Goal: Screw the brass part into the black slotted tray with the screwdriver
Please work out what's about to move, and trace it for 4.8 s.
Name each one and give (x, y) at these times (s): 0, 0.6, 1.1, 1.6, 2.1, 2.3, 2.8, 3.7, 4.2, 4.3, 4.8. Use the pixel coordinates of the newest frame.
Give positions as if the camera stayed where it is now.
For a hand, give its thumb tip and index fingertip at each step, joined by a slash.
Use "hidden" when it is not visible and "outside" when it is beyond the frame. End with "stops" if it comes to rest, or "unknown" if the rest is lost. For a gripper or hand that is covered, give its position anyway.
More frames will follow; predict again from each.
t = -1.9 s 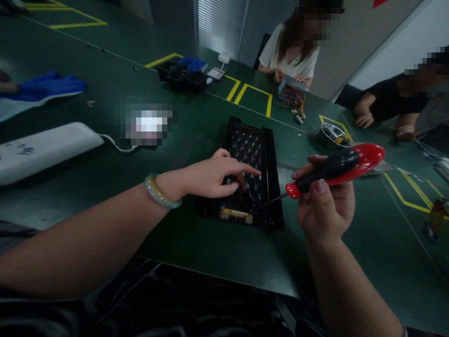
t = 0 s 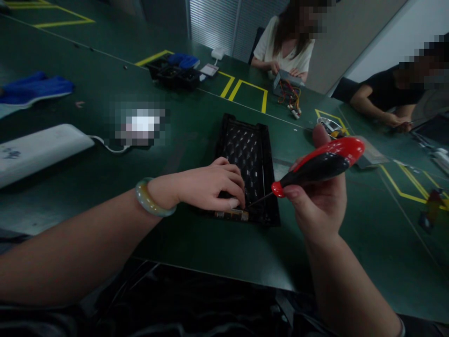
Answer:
red and black screwdriver: (309, 171) (303, 168) (307, 170) (305, 167) (336, 167) (342, 164) (309, 170) (300, 167) (315, 168) (315, 169) (353, 180)
tiny metal screw: hidden hidden hidden hidden hidden hidden hidden hidden (244, 190) (243, 189) (248, 174)
left hand: (237, 204)/(242, 210) (237, 204)/(243, 211) (237, 204)/(243, 209) (236, 203)/(242, 208) (236, 203)/(242, 209) (239, 187)/(245, 193) (234, 172)/(237, 177) (236, 176)/(239, 181) (240, 196)/(241, 190) (240, 195)/(241, 191) (241, 176)/(246, 177)
right hand: (278, 189)/(311, 144) (283, 185)/(309, 146) (287, 185)/(314, 139) (283, 186)/(311, 140) (316, 177)/(345, 146) (326, 165)/(356, 142) (294, 171)/(306, 157) (292, 165)/(299, 155) (312, 164)/(319, 151) (311, 164)/(318, 152) (353, 177)/(373, 157)

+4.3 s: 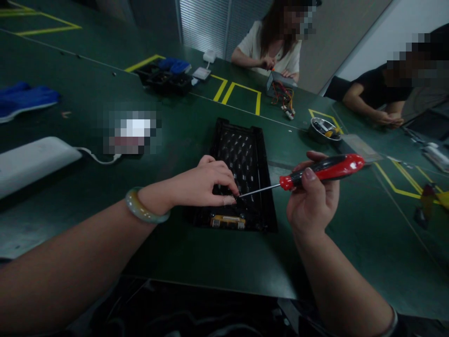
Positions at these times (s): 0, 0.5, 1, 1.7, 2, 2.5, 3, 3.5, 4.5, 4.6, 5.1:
red and black screwdriver: (309, 175) (348, 187) (347, 191) (350, 196) (351, 198) (353, 212) (356, 191) (338, 186) (326, 183) (326, 182) (319, 175)
tiny metal screw: (239, 196) (243, 181) (241, 178) (241, 177) (240, 179) (239, 181) (246, 198) (257, 221) hidden hidden hidden
left hand: (235, 202)/(237, 197) (235, 184)/(240, 183) (234, 179)/(240, 179) (234, 177)/(239, 178) (234, 178)/(239, 179) (235, 182)/(239, 182) (235, 196)/(241, 192) (237, 189)/(240, 194) (239, 219)/(245, 219) (240, 221)/(246, 221) (239, 220)/(245, 223)
right hand: (305, 170)/(311, 157) (347, 185)/(366, 163) (346, 191)/(369, 169) (341, 197)/(371, 174) (338, 201)/(370, 177) (318, 210)/(371, 184) (335, 199)/(377, 172) (321, 194)/(337, 169) (307, 193)/(325, 163) (306, 193)/(323, 160) (305, 190)/(323, 155)

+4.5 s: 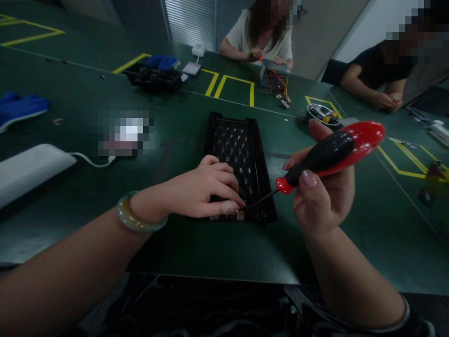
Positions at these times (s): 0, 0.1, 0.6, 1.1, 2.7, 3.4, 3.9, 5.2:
red and black screwdriver: (317, 163) (317, 162) (310, 156) (313, 160) (312, 160) (312, 161) (317, 160) (324, 162)
right hand: (299, 175)/(315, 142) (297, 175)/(313, 140) (296, 172)/(313, 135) (298, 175)/(327, 129) (300, 178)/(331, 128) (296, 176)/(323, 126) (309, 172)/(334, 124) (313, 173)/(347, 126)

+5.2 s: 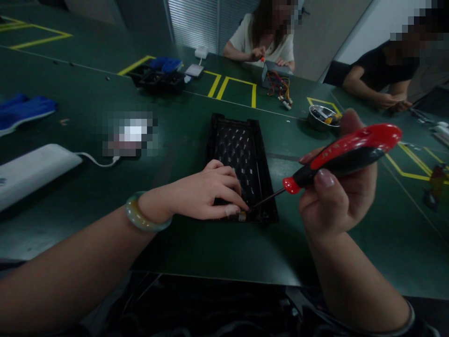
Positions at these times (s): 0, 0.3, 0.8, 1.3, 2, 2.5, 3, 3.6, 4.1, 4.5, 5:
red and black screwdriver: (327, 164) (349, 157) (330, 169) (329, 169) (330, 170) (317, 164) (314, 161) (313, 161) (318, 163) (340, 158) (296, 150)
left hand: (238, 212)/(246, 212) (238, 203)/(246, 204) (239, 210)/(244, 212) (239, 210)/(247, 211) (239, 210)/(247, 210) (238, 210)/(247, 211) (238, 210)/(247, 211) (238, 209)/(246, 211) (238, 209)/(247, 210) (238, 210)/(248, 211) (240, 185)/(252, 182)
right hand: (315, 174)/(350, 129) (334, 168)/(376, 131) (330, 176)/(344, 144) (322, 177)/(345, 144) (325, 180)/(345, 142) (297, 184)/(330, 137) (279, 189)/(325, 136) (282, 183)/(320, 133) (305, 173)/(320, 131) (329, 158)/(341, 129) (292, 156)/(307, 130)

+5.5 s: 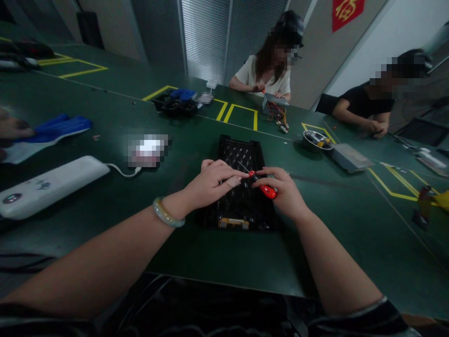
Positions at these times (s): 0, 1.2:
left hand: (239, 180)/(248, 177) (219, 172)/(219, 158)
right hand: (264, 187)/(253, 186) (263, 183)/(260, 178)

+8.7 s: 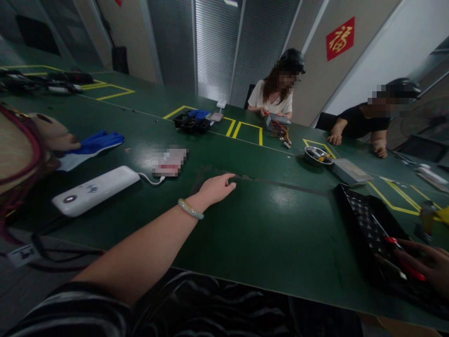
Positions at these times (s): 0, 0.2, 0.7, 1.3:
red and black screwdriver: hidden (394, 247) (394, 247) (335, 207)
black slotted tray with brass part: (382, 239) (382, 239) (361, 228) (323, 208)

